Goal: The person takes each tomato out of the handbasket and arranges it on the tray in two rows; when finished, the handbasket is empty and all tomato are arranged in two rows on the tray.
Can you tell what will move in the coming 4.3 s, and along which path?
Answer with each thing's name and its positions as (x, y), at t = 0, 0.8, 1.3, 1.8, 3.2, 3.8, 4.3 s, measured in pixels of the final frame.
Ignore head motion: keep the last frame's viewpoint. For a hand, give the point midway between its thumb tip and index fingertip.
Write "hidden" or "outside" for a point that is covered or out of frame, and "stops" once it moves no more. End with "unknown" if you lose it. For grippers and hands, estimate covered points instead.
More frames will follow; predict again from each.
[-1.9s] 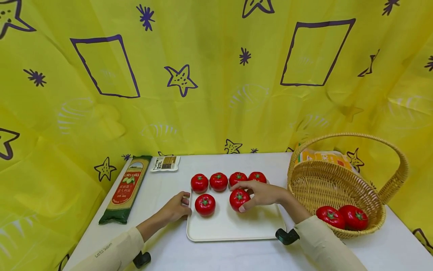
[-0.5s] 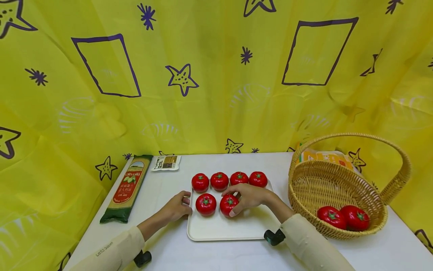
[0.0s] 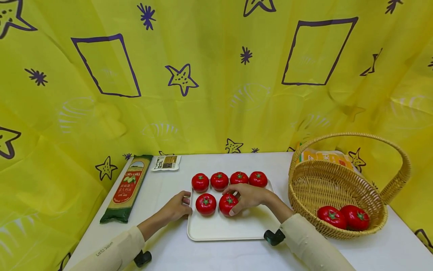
red tomato: (332, 218) (332, 218) (332, 218) (332, 218) (312, 201) (305, 197) (305, 197)
right hand: (230, 205) (241, 199) (271, 193) (305, 194) (313, 194) (310, 189) (308, 186)

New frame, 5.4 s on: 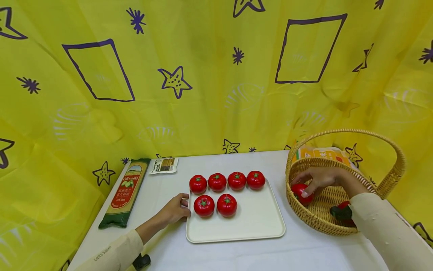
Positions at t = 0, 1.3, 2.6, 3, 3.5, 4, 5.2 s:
red tomato: (302, 194) (311, 186) (314, 187) (310, 189) (299, 191) (285, 195) (255, 194)
right hand: (301, 192) (312, 183) (318, 184) (313, 187) (303, 191) (287, 196) (256, 194)

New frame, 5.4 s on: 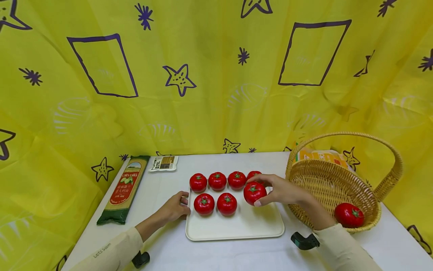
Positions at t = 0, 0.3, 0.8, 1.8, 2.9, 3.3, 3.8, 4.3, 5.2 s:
red tomato: (255, 193) (253, 193) (250, 196) (248, 201) stops
right hand: (254, 194) (252, 195) (250, 197) (250, 202) (250, 200) (252, 198) (260, 194) (288, 196) (333, 189)

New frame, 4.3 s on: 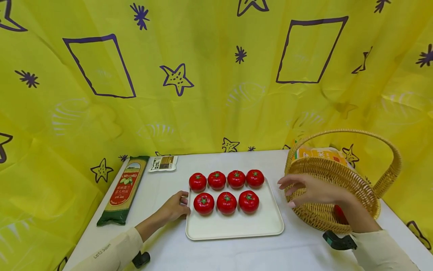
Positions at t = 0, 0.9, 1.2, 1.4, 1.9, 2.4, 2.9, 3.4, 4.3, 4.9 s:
red tomato: (341, 215) (341, 215) (341, 215) (347, 214) (345, 212) (346, 212) (341, 210) (328, 204) (324, 199) (324, 198)
right hand: (287, 194) (332, 186) (339, 192) (338, 195) (334, 194) (337, 193) (334, 191) (324, 182) (323, 188) (324, 195)

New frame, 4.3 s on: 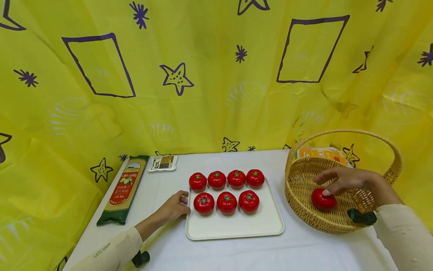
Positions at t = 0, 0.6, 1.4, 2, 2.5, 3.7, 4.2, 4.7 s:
red tomato: (324, 199) (324, 199) (323, 197) (319, 196) (316, 193) (315, 187) stops
right hand: (324, 188) (324, 195) (322, 196) (318, 195) (314, 193) (312, 186) stops

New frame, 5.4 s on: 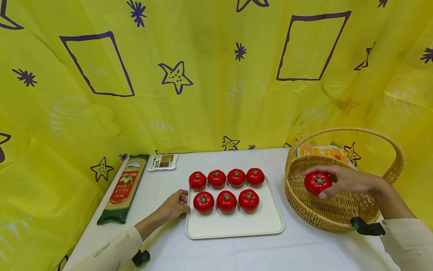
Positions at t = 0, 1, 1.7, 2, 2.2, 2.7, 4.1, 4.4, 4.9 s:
red tomato: (318, 183) (297, 179) (279, 183) (274, 184) (271, 188) (268, 193) (263, 197) stops
right hand: (316, 184) (296, 181) (277, 185) (273, 187) (270, 190) (265, 194) (260, 200) stops

